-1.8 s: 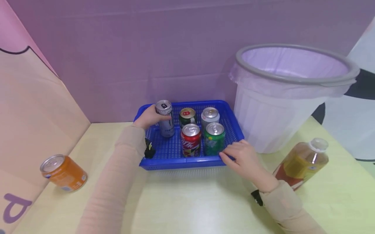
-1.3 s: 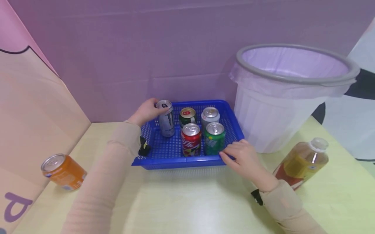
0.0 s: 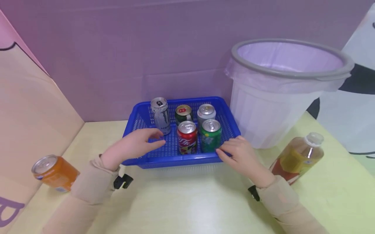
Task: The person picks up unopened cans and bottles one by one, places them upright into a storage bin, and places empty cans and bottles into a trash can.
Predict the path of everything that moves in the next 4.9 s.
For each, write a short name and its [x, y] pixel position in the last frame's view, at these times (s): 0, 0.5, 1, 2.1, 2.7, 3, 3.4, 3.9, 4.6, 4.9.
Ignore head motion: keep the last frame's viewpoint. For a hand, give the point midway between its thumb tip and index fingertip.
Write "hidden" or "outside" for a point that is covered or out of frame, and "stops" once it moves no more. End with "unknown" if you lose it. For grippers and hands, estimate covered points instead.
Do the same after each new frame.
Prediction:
left hand: [165, 139] [170, 153] [165, 160] [159, 160] [145, 152] [141, 145] [120, 139] [88, 134] [62, 134] [54, 140]

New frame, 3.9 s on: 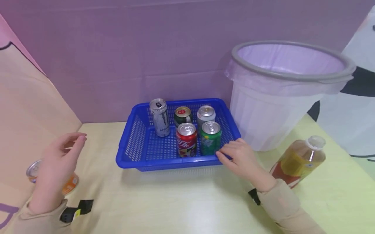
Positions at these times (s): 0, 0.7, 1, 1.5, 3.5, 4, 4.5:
orange soda can: [53, 177] [53, 177] [53, 177] [53, 177] hidden hidden [49, 165]
left hand: [84, 136] [58, 136] [50, 141] [54, 148] unknown

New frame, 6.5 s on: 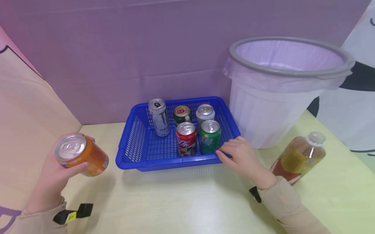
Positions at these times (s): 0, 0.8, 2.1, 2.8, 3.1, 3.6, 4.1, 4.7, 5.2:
orange soda can: [82, 155] [93, 149] [143, 140] [148, 140] [151, 140] [158, 136] [162, 134] [161, 138] [160, 139]
left hand: [90, 150] [103, 144] [149, 134] [154, 134] [157, 134] [162, 128] [166, 130] [165, 133] [164, 133]

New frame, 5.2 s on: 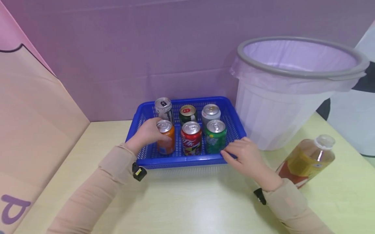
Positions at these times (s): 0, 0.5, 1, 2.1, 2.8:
left hand: [169, 132] [169, 132] [169, 132] [169, 117] [207, 85]

